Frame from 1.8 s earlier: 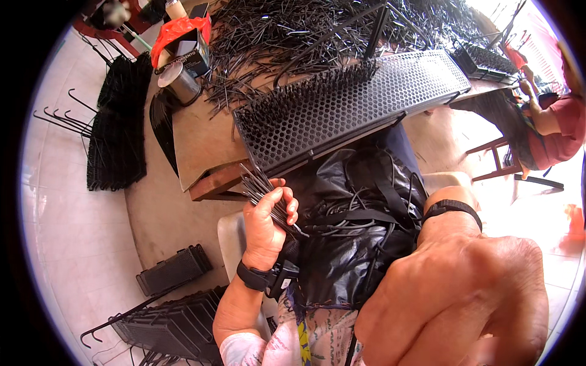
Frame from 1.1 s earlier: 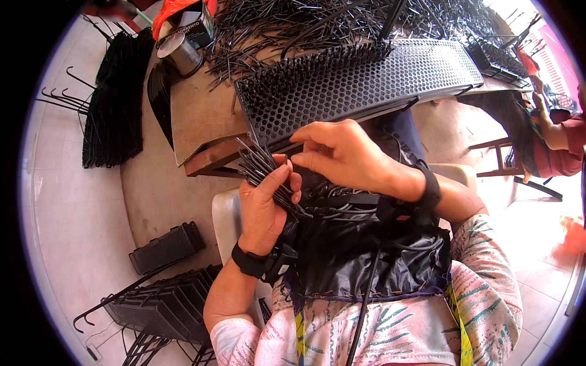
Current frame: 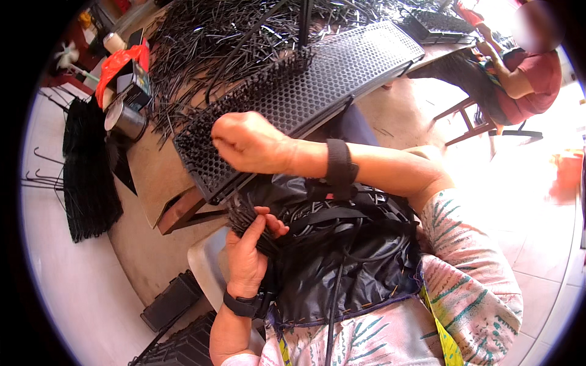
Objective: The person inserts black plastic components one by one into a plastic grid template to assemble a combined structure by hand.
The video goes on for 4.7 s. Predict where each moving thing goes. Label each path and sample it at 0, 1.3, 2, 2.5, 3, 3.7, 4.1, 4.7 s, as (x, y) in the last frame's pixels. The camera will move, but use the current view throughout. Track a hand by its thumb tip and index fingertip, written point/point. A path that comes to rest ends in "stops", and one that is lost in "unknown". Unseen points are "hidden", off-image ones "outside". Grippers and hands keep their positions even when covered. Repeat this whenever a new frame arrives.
bundle of black plastic strips: (250, 224) (239, 219) (241, 220) (243, 220) (238, 219) (238, 219) (239, 219) (247, 221)
thin black plastic strip: hidden hidden (234, 190) (230, 120) hidden hidden hidden hidden
thin black plastic strip: hidden hidden hidden hidden hidden (219, 191) (219, 188) (231, 196)
left hand: (260, 215)/(266, 210) (237, 202)/(245, 200) (244, 203)/(251, 199) (252, 204)/(259, 203) (246, 203)/(254, 202) (244, 202)/(254, 202) (247, 201)/(256, 203) (256, 206)/(267, 206)
right hand: (217, 142)/(220, 138) (237, 119)/(236, 114) (217, 154)/(221, 148) (230, 99)/(231, 98) (224, 147)/(222, 135) (220, 114)/(216, 105) (217, 131)/(214, 118) (221, 181)/(217, 172)

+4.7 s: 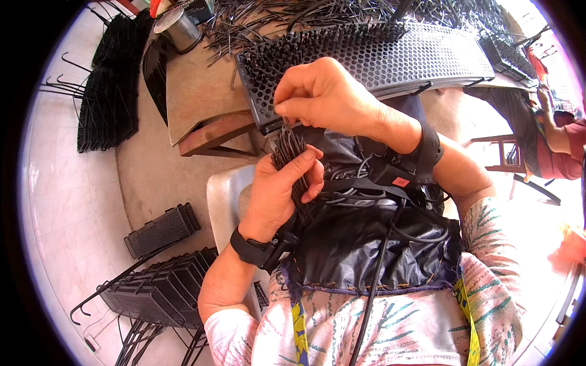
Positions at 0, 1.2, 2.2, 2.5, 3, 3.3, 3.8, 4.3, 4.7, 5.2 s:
bundle of black plastic strips: (292, 162) (283, 158) (283, 161) (286, 160) (286, 161) (285, 160) (290, 167) (282, 160) stops
thin black plastic strip: hidden hidden hidden (279, 132) (290, 67) hidden hidden hidden hidden hidden
thin black plastic strip: hidden hidden hidden hidden hidden hidden hidden (289, 133) (298, 90) hidden
left hand: (310, 148)/(318, 153) (298, 141)/(309, 148) (296, 136)/(304, 144) (302, 140)/(312, 147) (305, 143)/(313, 149) (302, 141)/(311, 148) (308, 147)/(317, 155) (299, 143)/(309, 147) (290, 136)/(301, 141) (293, 140)/(302, 139)
right hand: (282, 110)/(278, 100) (263, 106)/(263, 95) (272, 78)/(279, 74) (274, 101)/(281, 93) (301, 47)/(306, 47) (279, 73)/(287, 70) (268, 69)/(277, 63) (282, 112)/(289, 101) (310, 70)/(315, 75) (279, 71)/(293, 68)

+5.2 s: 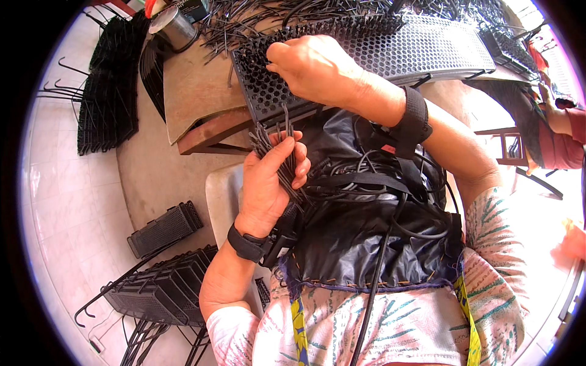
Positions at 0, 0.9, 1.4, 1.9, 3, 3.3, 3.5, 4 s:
thin black plastic strip: (287, 122) (282, 131) (283, 130) (286, 137) hidden hidden hidden hidden
thin black plastic strip: hidden hidden hidden hidden (277, 128) (278, 128) (282, 132) (276, 71)
left hand: (289, 137)/(298, 136) (283, 138)/(288, 133) (286, 140)/(290, 134) (286, 137)/(292, 131) (279, 134)/(286, 131) (279, 135)/(287, 131) (282, 135)/(291, 130) (282, 136)/(295, 131)
right hand: (273, 69)/(287, 65) (258, 60)/(261, 53) (260, 78)/(250, 70) (278, 110)/(276, 100) (268, 62)/(265, 55) (279, 96)/(266, 90) (282, 113)/(277, 103) (283, 50)/(284, 40)

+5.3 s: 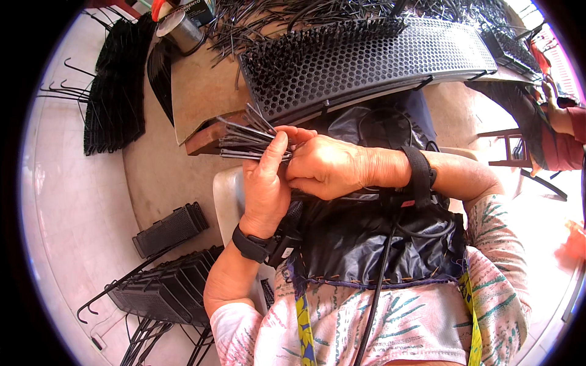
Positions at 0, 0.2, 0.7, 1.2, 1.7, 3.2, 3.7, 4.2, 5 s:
bundle of black plastic strips: (257, 144) (263, 143) (284, 143) (279, 141) (275, 141) stops
thin black plastic strip: hidden hidden (307, 135) (318, 104) (288, 74) hidden hidden hidden hidden
thin black plastic strip: hidden hidden hidden (298, 125) (293, 124) (290, 135) (301, 111) hidden hidden
left hand: (279, 132)/(293, 130) (281, 139)/(292, 137) (305, 152)/(316, 147) (297, 142)/(306, 141) (291, 138)/(302, 138) (296, 141)/(308, 136) (289, 136)/(304, 137) stops
right hand: (302, 188)/(308, 183) (317, 186)/(322, 181) (309, 126)/(309, 121) (327, 82)/(325, 70) (294, 69)/(291, 57) (291, 124)/(290, 112) (304, 88)/(302, 79) (297, 78)/(293, 64) (280, 75)/(291, 70)

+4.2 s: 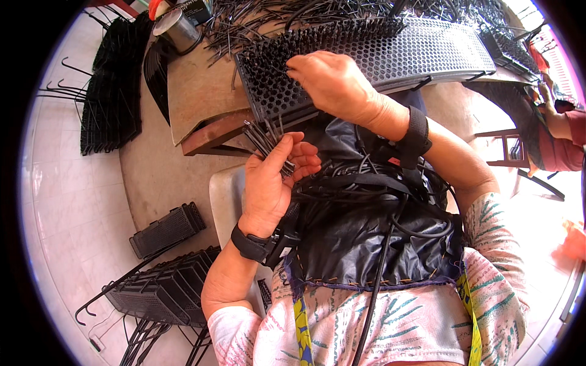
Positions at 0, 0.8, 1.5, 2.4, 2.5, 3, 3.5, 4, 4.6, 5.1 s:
bundle of black plastic strips: (268, 145) (269, 145) (262, 156) (264, 153) (267, 152) stops
thin black plastic strip: (281, 127) (282, 127) (279, 144) hidden hidden hidden hidden hidden hidden hidden
thin black plastic strip: hidden hidden hidden hidden hidden (282, 145) (292, 83) hidden hidden hidden
thin black plastic strip: hidden hidden hidden hidden hidden hidden hidden hidden (290, 133) (266, 89)
left hand: (285, 137)/(302, 136) (285, 138)/(301, 139) (280, 149)/(298, 148) (283, 146)/(297, 145) (285, 146)/(300, 145) (295, 148)/(306, 149) (282, 144)/(297, 144) (283, 144)/(301, 142) (277, 142)/(295, 139) (285, 145)/(301, 144)
right hand: (294, 78)/(291, 63) (277, 75)/(288, 70) (285, 132)/(287, 129) (272, 92)/(268, 84) (273, 90)/(270, 84) (279, 130)/(279, 125) (294, 64)/(289, 61) (286, 104)/(270, 92) (288, 108)/(289, 105) (269, 74)/(273, 66)

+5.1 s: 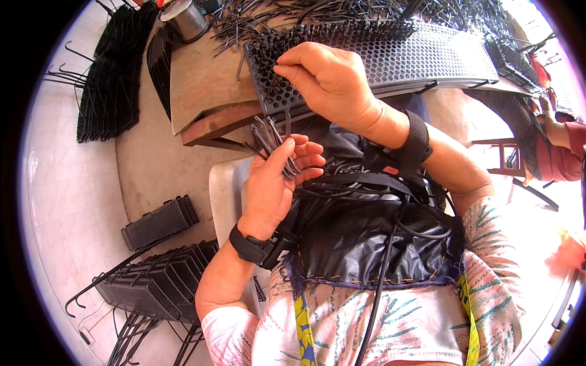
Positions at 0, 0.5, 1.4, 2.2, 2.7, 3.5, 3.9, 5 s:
thin black plastic strip: (287, 124) (292, 129) (289, 125) (301, 59) hidden hidden hidden hidden
right hand: (279, 67)/(284, 60) (280, 94)/(271, 88) (295, 126)/(293, 113) (302, 60)/(305, 41) (288, 86)/(274, 72) (276, 87)/(276, 78) (279, 88)/(273, 81) (291, 84)/(285, 73)

